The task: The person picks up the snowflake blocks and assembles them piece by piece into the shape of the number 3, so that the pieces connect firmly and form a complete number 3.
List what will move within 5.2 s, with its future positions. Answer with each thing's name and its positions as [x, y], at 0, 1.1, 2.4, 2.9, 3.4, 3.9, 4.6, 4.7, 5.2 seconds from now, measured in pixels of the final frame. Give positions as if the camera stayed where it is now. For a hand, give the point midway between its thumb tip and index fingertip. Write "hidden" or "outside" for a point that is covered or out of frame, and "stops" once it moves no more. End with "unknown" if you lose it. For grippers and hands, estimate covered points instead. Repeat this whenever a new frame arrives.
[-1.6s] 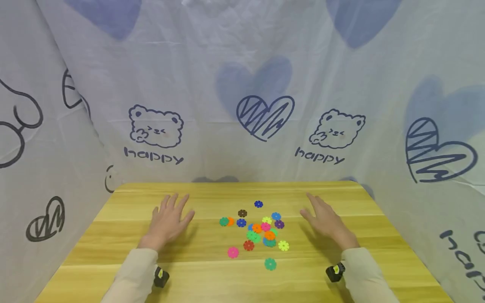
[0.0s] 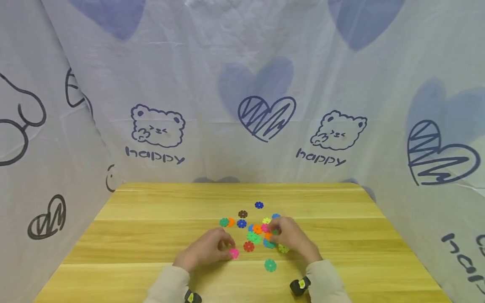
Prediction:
pink snowflake block: [233, 253] [232, 252] [236, 238] [240, 240] [241, 241] [240, 242] [239, 239] [239, 238] [237, 234]
orange snowflake block: [268, 237] [272, 237] [257, 234] [250, 237] [249, 237] [247, 238] [247, 234] stops
left hand: [233, 247] [231, 246] [235, 230] [240, 232] [240, 232] [240, 231] [240, 228] [240, 227] [245, 228]
right hand: [265, 231] [266, 233] [254, 229] [249, 233] [247, 234] [247, 234] [246, 230] stops

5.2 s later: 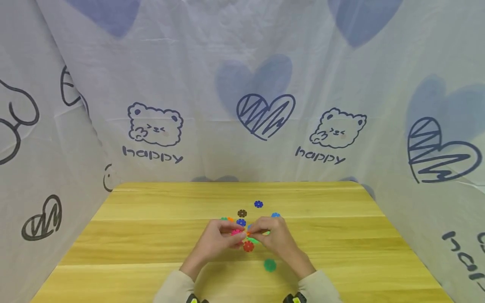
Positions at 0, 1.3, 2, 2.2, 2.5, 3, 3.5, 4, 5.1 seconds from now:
teal snowflake block: hidden [270, 240] [260, 234] [255, 235] [254, 234] [251, 236] [251, 234] [250, 234] [248, 232]
right hand: [246, 229] [260, 238] [256, 230] [254, 230] [252, 230] [249, 231] [249, 230] stops

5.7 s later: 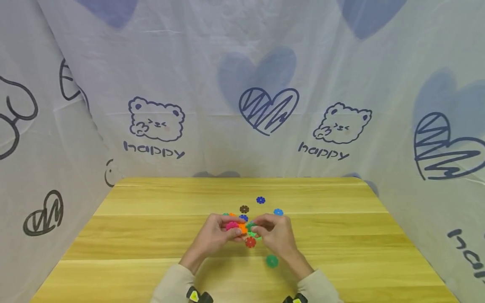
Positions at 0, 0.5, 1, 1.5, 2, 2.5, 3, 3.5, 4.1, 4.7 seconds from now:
pink snowflake block: [232, 226] [232, 226] [231, 227] [231, 227] [229, 227] [229, 228] [225, 229] stops
orange snowflake block: [242, 229] [242, 227] [241, 227] [241, 225] [239, 223] [238, 225] [234, 227] [231, 230] stops
teal snowflake block: [251, 226] [250, 224] [251, 224] [249, 226] [248, 226] [247, 227] [244, 226] [242, 230] stops
blue snowflake block: [270, 243] [270, 243] [270, 243] [270, 243] [270, 243] [270, 243] [270, 243] [270, 241] [270, 240] [255, 228]
right hand: [249, 223] [248, 221] [248, 222] [248, 219] [247, 221] [246, 222] [255, 220] [265, 235] [265, 235] [253, 225]

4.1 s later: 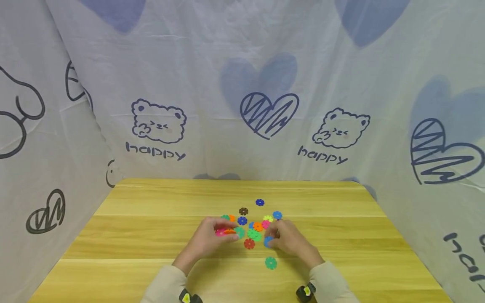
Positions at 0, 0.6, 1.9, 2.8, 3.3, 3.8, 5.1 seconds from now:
pink snowflake block: [221, 232] [220, 231] [226, 231] [228, 248] [231, 255] [231, 255] [228, 252]
blue snowflake block: [268, 242] [254, 228] [248, 230] [246, 232] stops
right hand: [263, 237] [251, 226] [246, 226] [244, 228] [245, 230] [256, 225] [280, 243]

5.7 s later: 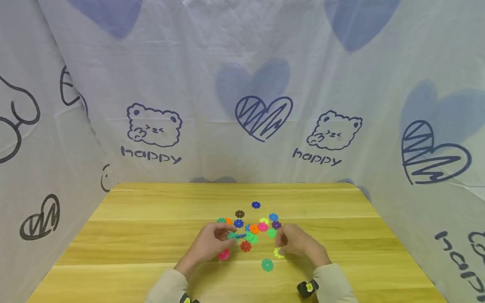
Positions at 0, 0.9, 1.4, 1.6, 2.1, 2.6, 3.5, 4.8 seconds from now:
pink snowflake block: [224, 254] [222, 255] [224, 255] [224, 254] [223, 253] hidden hidden [223, 273]
teal snowflake block: [231, 236] [232, 237] [233, 237] [233, 236] [233, 236] [232, 232] [231, 235] [228, 252]
lime yellow snowflake block: [278, 252] [271, 246] [256, 237] [251, 237] [249, 237] [250, 233] [247, 234] [240, 240]
right hand: [275, 246] [266, 239] [253, 229] [249, 229] [247, 231] [246, 228] [244, 229] [249, 231]

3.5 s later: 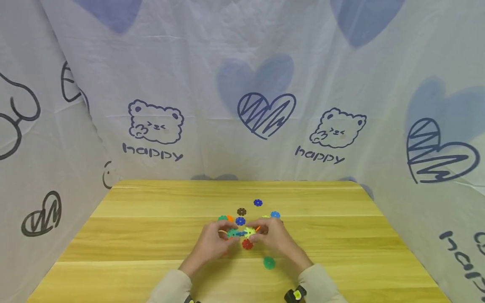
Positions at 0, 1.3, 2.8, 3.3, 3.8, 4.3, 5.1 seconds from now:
teal snowflake block: [233, 233] [230, 250] [229, 251] [229, 251] [228, 250] stops
lime yellow snowflake block: [249, 232] [242, 238] [241, 237] [241, 237] [241, 236] stops

